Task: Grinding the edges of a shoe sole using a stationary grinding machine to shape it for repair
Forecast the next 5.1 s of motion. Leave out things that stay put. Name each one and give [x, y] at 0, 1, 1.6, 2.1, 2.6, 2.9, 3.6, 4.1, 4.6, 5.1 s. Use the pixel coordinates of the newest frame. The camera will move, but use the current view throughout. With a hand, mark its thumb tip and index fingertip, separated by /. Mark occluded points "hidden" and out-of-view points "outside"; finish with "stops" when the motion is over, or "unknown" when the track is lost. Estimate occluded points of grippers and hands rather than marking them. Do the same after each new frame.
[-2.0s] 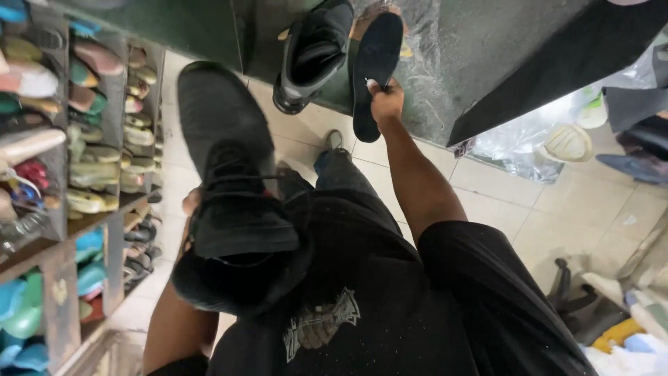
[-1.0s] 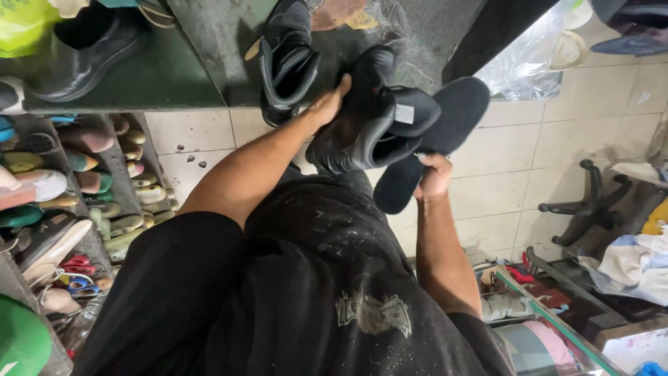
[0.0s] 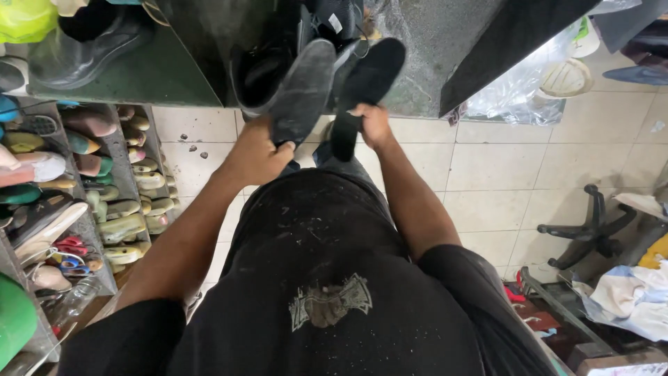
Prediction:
black sole piece: [365, 92] [374, 69] stops
gray-faced black sole: [301, 96] [397, 67] [386, 70] [386, 70] [386, 70] [386, 70] [391, 64] [390, 103] [378, 121] [406, 100]
left hand: [289, 135]/[288, 130] [272, 168]/[263, 162] [54, 58]/[31, 29] outside outside outside [214, 182]/[203, 160] [276, 172]/[266, 151] [375, 95]/[379, 67] [393, 106]/[418, 69]
right hand: [361, 123]/[361, 117] [389, 83]/[409, 60] [99, 12]/outside outside [184, 1]/[187, 15] [177, 191]/[191, 159] [354, 110]/[377, 99] [391, 139]/[403, 119] [363, 203]/[404, 161] [385, 156]/[450, 105]

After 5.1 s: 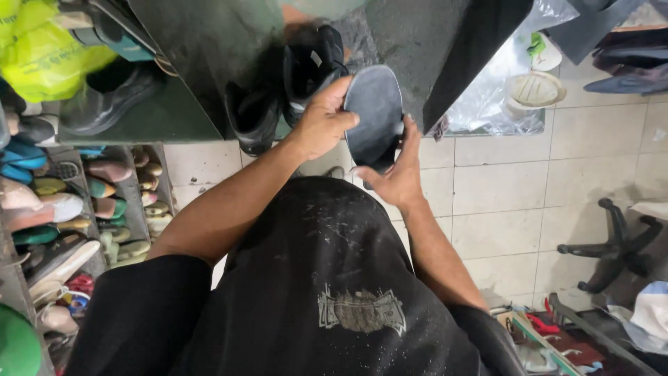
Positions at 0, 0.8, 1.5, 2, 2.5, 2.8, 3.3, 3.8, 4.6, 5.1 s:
gray-faced black sole: [374, 118] [307, 105] [423, 97] [430, 116] [436, 21] [445, 7] [433, 5] outside [440, 2] outside
left hand: [357, 121]/[373, 88] [294, 114]/[289, 80] unknown
right hand: [358, 166]/[410, 116] [339, 166]/[339, 153] [404, 129]/[416, 105] [458, 130]/[459, 108] [457, 50]/[456, 21] [460, 30]/outside outside [463, 12]/outside [455, 3]/outside [469, 19]/outside

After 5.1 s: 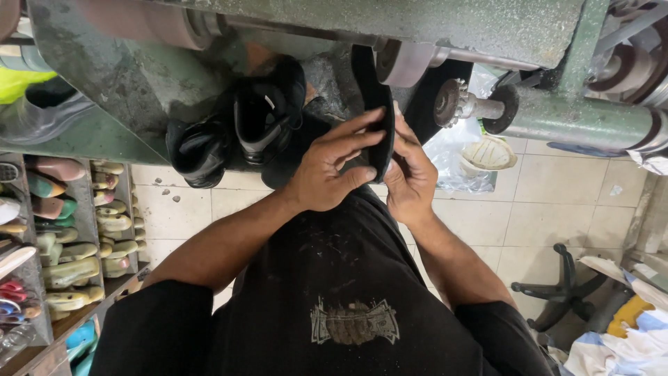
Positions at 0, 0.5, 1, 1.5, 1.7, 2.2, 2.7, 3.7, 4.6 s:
gray-faced black sole: [381, 113] [380, 110] [373, 101] [381, 116] [380, 113] [372, 105] [385, 125] [363, 122] [383, 121]
left hand: [379, 170]/[383, 131] [376, 139]/[379, 103] [372, 112]/[374, 82] [379, 137]/[382, 108] [376, 120]/[381, 92] [372, 100]/[372, 76] [378, 144]/[383, 107] [371, 96]/[370, 69] [374, 144]/[383, 110]
right hand: [384, 158]/[387, 127] [383, 129]/[385, 103] [379, 107]/[375, 89] [384, 134]/[383, 107] [380, 120]/[381, 94] [377, 103]/[376, 89] [384, 144]/[393, 114] [378, 95]/[372, 89] [381, 139]/[390, 108]

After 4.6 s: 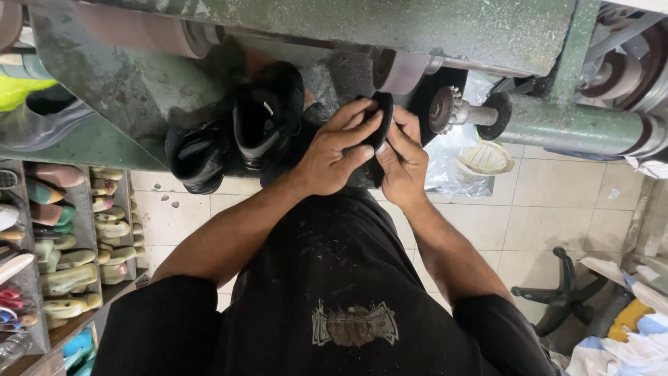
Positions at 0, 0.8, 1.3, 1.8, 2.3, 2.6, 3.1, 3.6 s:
gray-faced black sole: [380, 125] [358, 129] [363, 146] [370, 154] [363, 146] [360, 135] [363, 165] [368, 171]
left hand: [372, 147]/[380, 114] [371, 88]/[372, 65] [368, 139]/[374, 103] [372, 153]/[377, 112] [369, 101]/[369, 74] [370, 80]/[382, 73] [368, 131]/[371, 101] [371, 137]/[376, 103]
right hand: [378, 143]/[387, 112] [371, 86]/[367, 81] [376, 132]/[382, 106] [377, 142]/[382, 112] [377, 96]/[376, 79] [381, 94]/[384, 107] [377, 125]/[381, 104] [382, 134]/[388, 109]

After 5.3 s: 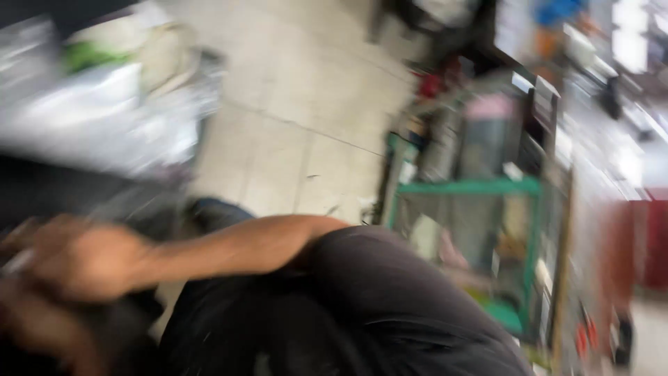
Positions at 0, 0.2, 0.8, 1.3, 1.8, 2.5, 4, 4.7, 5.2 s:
gray-faced black sole: [31, 277] [127, 280] [28, 279] [17, 252] [35, 297] [35, 245] [26, 274] outside [12, 303]
left hand: [69, 227]/[53, 225] [73, 263]/[39, 266] outside outside outside outside outside outside outside
right hand: [71, 285]/[67, 279] [58, 301]/[24, 291] outside outside outside outside outside outside outside

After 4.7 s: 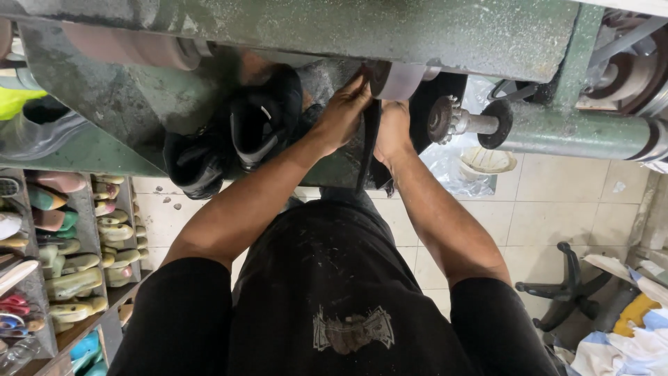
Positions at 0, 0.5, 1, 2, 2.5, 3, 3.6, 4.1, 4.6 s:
gray-faced black sole: [369, 131] [370, 206] [375, 190] [375, 132] [374, 205] [375, 171] [377, 135] [385, 125] [375, 153]
left hand: [370, 86]/[377, 71] [372, 186]/[379, 140] [372, 178]/[375, 141] [372, 100]/[376, 75] [371, 202]/[379, 153] [372, 167]/[377, 125] [378, 105]/[381, 71] [371, 87]/[372, 65] [370, 166]/[373, 136]
right hand: [384, 85]/[366, 85] [378, 186]/[381, 146] [384, 174]/[381, 145] [379, 109]/[374, 95] [380, 197]/[384, 157] [383, 165]/[383, 129] [384, 109]/[373, 95] [374, 92]/[366, 94] [387, 171]/[383, 142]

